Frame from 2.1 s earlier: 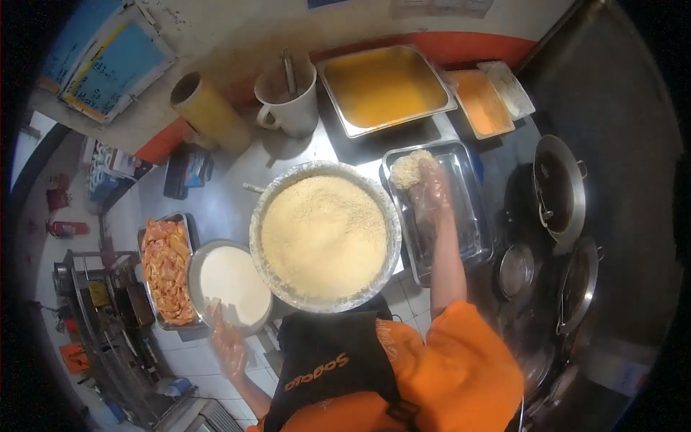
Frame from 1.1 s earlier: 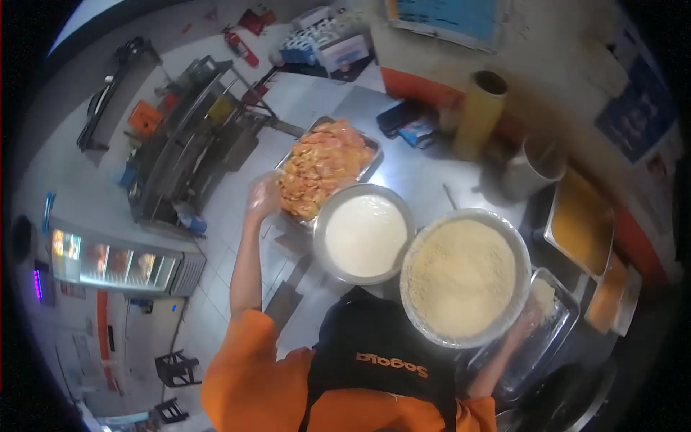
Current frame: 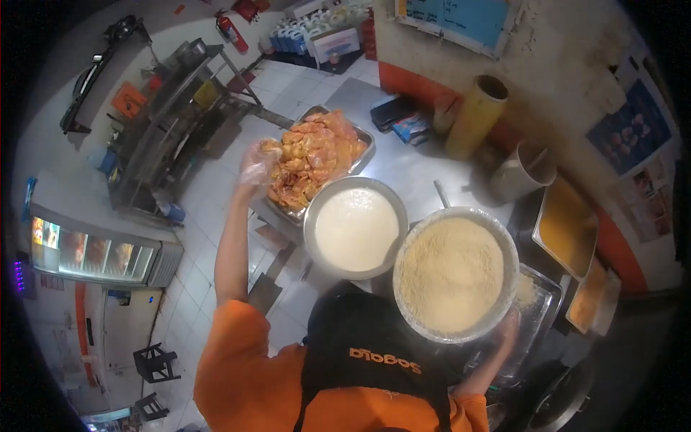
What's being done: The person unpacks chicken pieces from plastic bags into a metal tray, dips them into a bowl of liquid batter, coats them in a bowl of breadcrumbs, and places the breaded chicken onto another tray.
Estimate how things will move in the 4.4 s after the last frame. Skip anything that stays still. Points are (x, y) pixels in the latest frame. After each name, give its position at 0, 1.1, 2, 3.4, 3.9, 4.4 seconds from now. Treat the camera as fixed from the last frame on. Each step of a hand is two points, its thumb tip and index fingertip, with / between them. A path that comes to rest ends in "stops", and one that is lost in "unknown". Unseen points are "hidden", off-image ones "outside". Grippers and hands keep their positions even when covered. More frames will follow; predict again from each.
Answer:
chicken piece: (270, 152) (413, 231) (417, 253) (361, 229) (370, 224) (461, 257)
left hand: (277, 154)/(277, 143) (393, 227)/(399, 208) (398, 264)/(402, 254) (344, 225)/(340, 220) (361, 221)/(352, 211) (432, 249)/(431, 243)
right hand: (496, 309)/(501, 308) (434, 246)/(427, 234) (434, 247)/(439, 225) (455, 277)/(457, 263) (435, 274)/(453, 241) (460, 293)/(467, 286)

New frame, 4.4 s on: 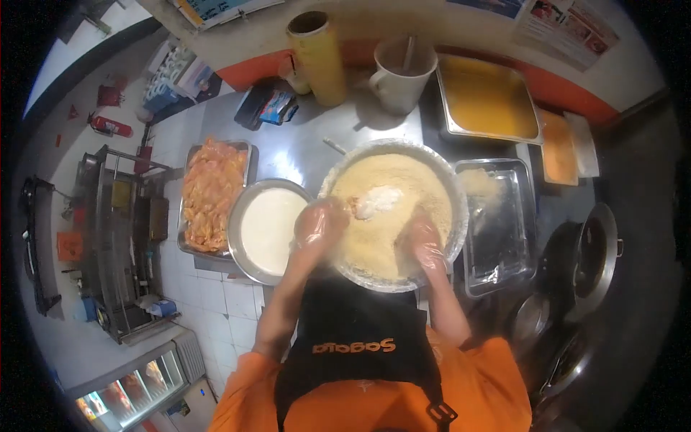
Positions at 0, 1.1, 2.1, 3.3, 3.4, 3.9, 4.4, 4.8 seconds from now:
chicken piece: (376, 201) hidden hidden (409, 195) (439, 193) (484, 200) stops
left hand: (338, 212)/(338, 206) (351, 230)/(347, 203) (365, 229)/(375, 200) (309, 243)/(307, 213) (301, 243)/(293, 214) (262, 239)/(253, 211) (180, 236)/(174, 227) (199, 230)/(195, 225)
right hand: (409, 229)/(412, 218) (393, 203)/(398, 200) (391, 237)/(399, 227) (428, 191)/(430, 173) (459, 191)/(462, 172) (501, 198)/(503, 189) (497, 207)/(495, 199) (511, 204)/(511, 195)

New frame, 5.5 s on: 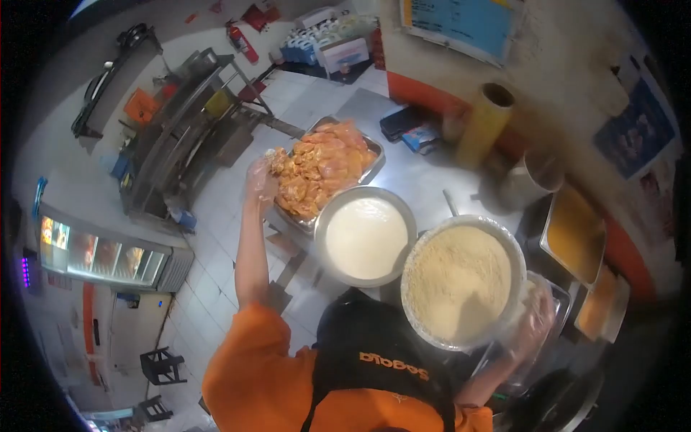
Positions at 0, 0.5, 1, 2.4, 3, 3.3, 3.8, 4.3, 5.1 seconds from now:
chicken piece: (276, 162) (421, 255) (415, 255) (364, 229) (459, 265) hidden hidden hidden hidden
left hand: (273, 158)/(280, 156) (412, 256)/(419, 242) (395, 251)/(403, 236) (356, 225)/(359, 220) (437, 257)/(435, 253) (437, 263)/(436, 256) (442, 278)/(456, 262) (431, 276)/(438, 261) (433, 275)/(447, 257)
right hand: (534, 292)/(539, 282) (430, 261)/(431, 246) (448, 254)/(443, 247) (454, 285)/(463, 270) (462, 306)/(475, 295) (454, 295)/(463, 291) (464, 275)/(469, 271) (463, 271)/(472, 267) (449, 300)/(461, 292)

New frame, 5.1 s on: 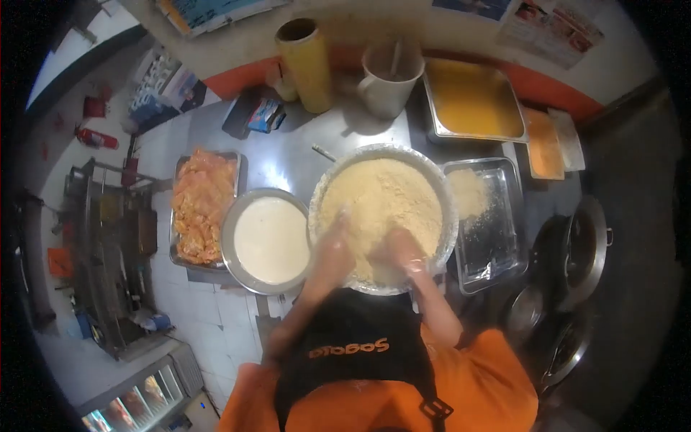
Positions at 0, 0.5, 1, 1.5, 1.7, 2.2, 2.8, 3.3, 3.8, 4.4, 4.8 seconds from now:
chicken piece: hidden hidden (376, 207) (476, 214) (472, 225) stops
chicken piece: hidden hidden hidden hidden hidden hidden (189, 249) (313, 223) (325, 222) (310, 227) (256, 249)
left hand: (343, 237)/(344, 212) (349, 256)/(360, 231) (316, 263)/(315, 226) (224, 258)/(213, 234) (206, 246)/(190, 229) (188, 257)/(182, 250) (182, 237)/(184, 240) (299, 240)/(299, 218) (306, 235)/(308, 222) (285, 246)/(278, 234) (269, 251)/(265, 239)
right hand: (377, 247)/(386, 231) (392, 212)/(393, 187) (391, 207)/(391, 199) (490, 219)/(490, 212) (478, 226)/(480, 222) (492, 218)/(494, 209) (496, 194)/(501, 176) (324, 229)/(316, 208) (341, 213)/(336, 203) (333, 218)/(327, 207) (354, 223)/(353, 209)

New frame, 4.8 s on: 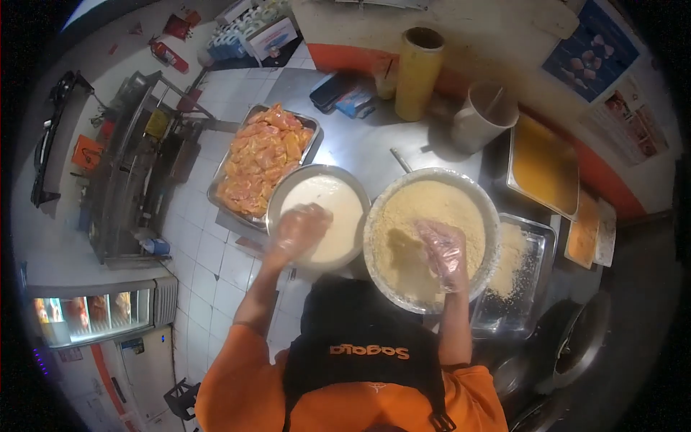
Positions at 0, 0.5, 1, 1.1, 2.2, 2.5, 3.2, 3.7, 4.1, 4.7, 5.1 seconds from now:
chicken piece: (314, 220) (302, 224) (298, 216) (299, 216) hidden hidden hidden hidden hidden (444, 230) (477, 240)
left hand: (327, 227)/(326, 215) (305, 224)/(300, 216) (290, 219)/(288, 209) (292, 217)/(290, 207) (391, 228)/(394, 215) (407, 254)/(417, 234) (390, 250)/(391, 227) (387, 245)/(397, 219) (398, 249)/(417, 232) (331, 242)/(336, 208) (251, 223)/(245, 201)
right hand: (421, 233)/(421, 221) (408, 243)/(419, 200) (420, 255)/(426, 224) (421, 248)/(428, 215) (424, 254)/(434, 251) (419, 246)/(428, 244) (440, 226)/(443, 218) (420, 265)/(440, 253) (427, 257)/(436, 248) (439, 224)/(452, 215) (495, 243)/(493, 231)

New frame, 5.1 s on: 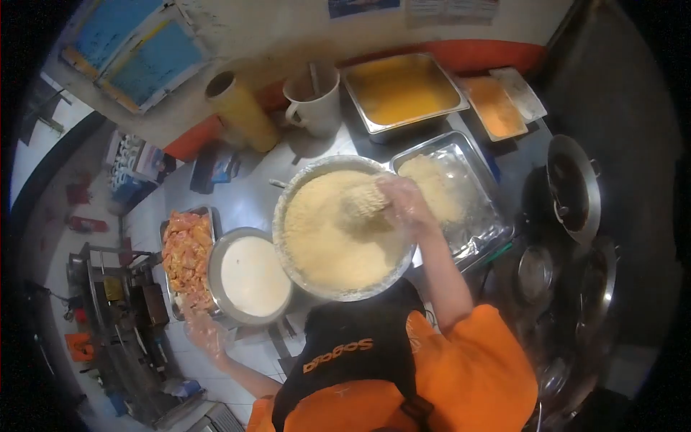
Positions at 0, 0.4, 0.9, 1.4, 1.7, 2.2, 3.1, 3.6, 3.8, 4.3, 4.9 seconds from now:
chicken piece: (365, 201) (452, 219) (447, 228) stops
chicken piece: hidden hidden hidden (188, 311) (186, 313) (180, 300) (283, 256) (244, 280) (240, 287) (244, 284) (234, 279)
left hand: (204, 315)/(190, 301) (193, 327)/(177, 314) (201, 307)/(187, 293) (187, 310)/(180, 305) (188, 308)/(180, 303) (175, 299)/(170, 289) (269, 272)/(258, 251) (260, 288)/(256, 282) (244, 285)/(241, 282) (233, 286)/(231, 285) (224, 282)/(220, 279)
right hand: (382, 190)/(380, 181) (470, 207)/(463, 201) (469, 219)/(472, 209) (473, 198)/(472, 191) (457, 193)/(454, 185) (390, 205)/(387, 197) (299, 249)/(292, 233) (323, 230)/(318, 220) (330, 229)/(328, 213) (331, 248)/(317, 228) (325, 257)/(299, 221)

